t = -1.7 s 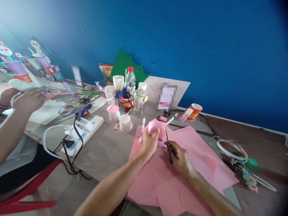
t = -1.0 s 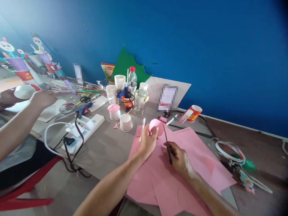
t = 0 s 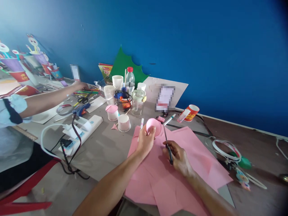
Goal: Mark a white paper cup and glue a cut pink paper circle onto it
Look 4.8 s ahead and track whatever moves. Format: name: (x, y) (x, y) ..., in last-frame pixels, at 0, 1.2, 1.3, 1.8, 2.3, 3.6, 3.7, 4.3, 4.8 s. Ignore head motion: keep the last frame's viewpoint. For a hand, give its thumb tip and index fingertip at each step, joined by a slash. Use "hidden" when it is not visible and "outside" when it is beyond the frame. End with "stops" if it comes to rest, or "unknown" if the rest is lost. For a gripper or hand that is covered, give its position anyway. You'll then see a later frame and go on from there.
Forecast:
left hand: (154, 126)/(152, 133) (157, 130)/(155, 134) (157, 131)/(155, 134) (158, 131)/(153, 136) (156, 131)/(150, 135) (160, 129)/(161, 135) (161, 129)/(162, 133) (161, 131)/(161, 138) (161, 131)/(160, 138)

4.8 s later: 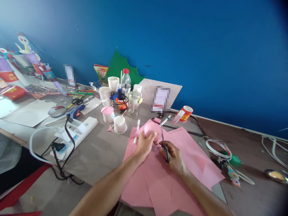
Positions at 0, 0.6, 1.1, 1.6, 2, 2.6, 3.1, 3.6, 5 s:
left hand: (157, 132)/(156, 139) (155, 132)/(151, 137) (155, 134)/(150, 138) (155, 135)/(148, 139) stops

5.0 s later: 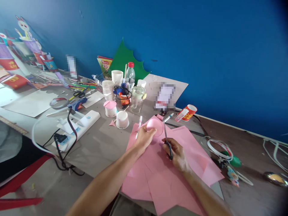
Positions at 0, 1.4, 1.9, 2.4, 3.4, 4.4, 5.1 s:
pink paper circle: (155, 127) (155, 127) (154, 126) (154, 125) (169, 132) (152, 119) (152, 119)
black-handled scissors: (167, 142) (168, 141) (168, 142) (169, 141) (181, 135) (173, 140) (165, 144)
left hand: (155, 132)/(149, 134) (155, 130)/(150, 133) (157, 127)/(155, 132) (156, 129)/(155, 131) (166, 137)/(162, 138) (153, 123)/(151, 127) (153, 123)/(151, 127)
right hand: (161, 144)/(162, 142) (163, 143)/(162, 142) (164, 143)/(162, 141) (165, 142)/(163, 140) (170, 136)/(176, 132) (168, 141)/(165, 139) (160, 148)/(159, 144)

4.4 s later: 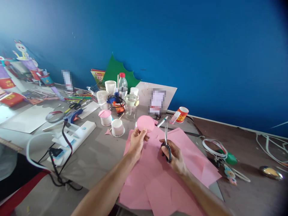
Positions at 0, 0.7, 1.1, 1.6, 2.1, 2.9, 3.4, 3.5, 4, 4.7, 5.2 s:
pink paper circle: (146, 124) (145, 124) (157, 134) (163, 135) (157, 132) (149, 126) stops
black-handled scissors: (166, 143) (160, 149) (173, 139) (174, 138) (177, 137) (161, 150) (160, 149) stops
left hand: (147, 128)/(146, 133) (147, 128)/(146, 133) (154, 139)/(151, 139) (163, 141)/(159, 143) (159, 138)/(157, 141) (152, 133)/(150, 137) stops
right hand: (162, 145)/(160, 143) (154, 153)/(155, 149) (165, 141)/(167, 136) (166, 140)/(170, 137) (168, 139)/(171, 136) (155, 154)/(156, 150) (154, 154)/(155, 151) stops

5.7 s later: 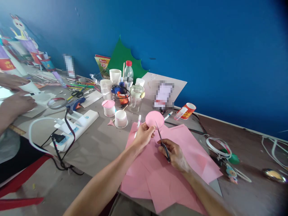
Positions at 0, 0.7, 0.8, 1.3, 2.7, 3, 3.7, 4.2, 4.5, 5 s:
pink paper circle: (154, 120) (155, 120) (155, 120) (155, 120) (156, 120) (156, 120) (163, 127) (167, 133) (165, 134) (162, 131)
black-handled scissors: (162, 142) (162, 142) (162, 142) (162, 142) (168, 138) (169, 137) (172, 142) stops
left hand: (155, 128)/(155, 130) (155, 128)/(155, 130) (155, 128)/(155, 129) (154, 128)/(155, 129) (158, 126)/(154, 132) (158, 127)/(154, 131) (167, 132)/(160, 138) (170, 137)/(165, 143) (169, 138)/(165, 139) (169, 135)/(161, 142)
right hand: (156, 146)/(157, 145) (156, 147)/(157, 145) (157, 147)/(158, 146) (156, 147)/(157, 145) (170, 145)/(168, 132) (172, 144)/(170, 135) (173, 132)/(167, 130) (172, 133)/(172, 138) (169, 132)/(165, 134) (164, 134)/(165, 130)

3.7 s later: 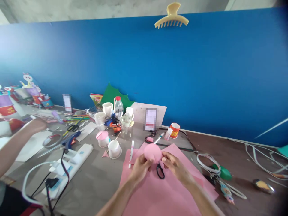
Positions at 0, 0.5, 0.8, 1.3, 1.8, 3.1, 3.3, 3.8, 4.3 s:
pink paper circle: (153, 153) (157, 158) (155, 160) (153, 157) (155, 159) (158, 175) (159, 174) (157, 163) (156, 163)
left hand: (156, 158)/(152, 164) (159, 163)/(157, 170) (159, 164)/(157, 165) (159, 161)/(153, 169) (156, 162)/(155, 164) (149, 165)/(159, 163) (148, 158)/(150, 155) (154, 158)/(153, 162) (151, 157)/(150, 162)
right hand: (162, 157)/(158, 155) (161, 158)/(163, 163) (158, 157)/(156, 160) (155, 160)/(156, 155) (160, 158)/(160, 153) (161, 163)/(158, 153) (161, 164)/(159, 152) (162, 159)/(162, 154) (160, 159)/(161, 154)

